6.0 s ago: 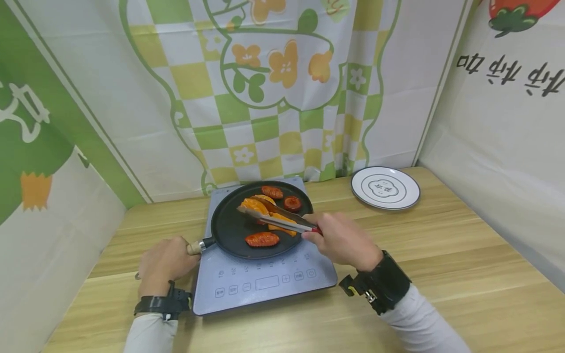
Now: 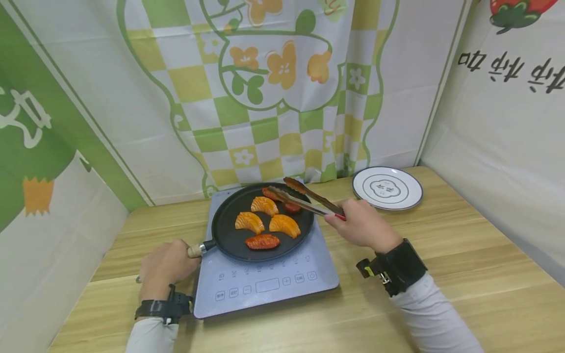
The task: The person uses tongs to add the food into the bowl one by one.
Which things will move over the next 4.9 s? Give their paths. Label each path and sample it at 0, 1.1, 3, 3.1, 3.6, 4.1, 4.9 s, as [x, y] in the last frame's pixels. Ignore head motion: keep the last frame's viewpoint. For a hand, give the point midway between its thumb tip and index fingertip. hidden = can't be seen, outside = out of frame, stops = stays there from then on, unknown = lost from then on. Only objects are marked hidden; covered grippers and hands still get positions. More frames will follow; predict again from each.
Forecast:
metal tongs with red grip: [308, 199] [332, 189] [376, 188] [378, 188] [381, 189] [386, 191] [389, 189]
right hand: [323, 219] [344, 210] [379, 207] [381, 207] [387, 205] [389, 207] [391, 203]

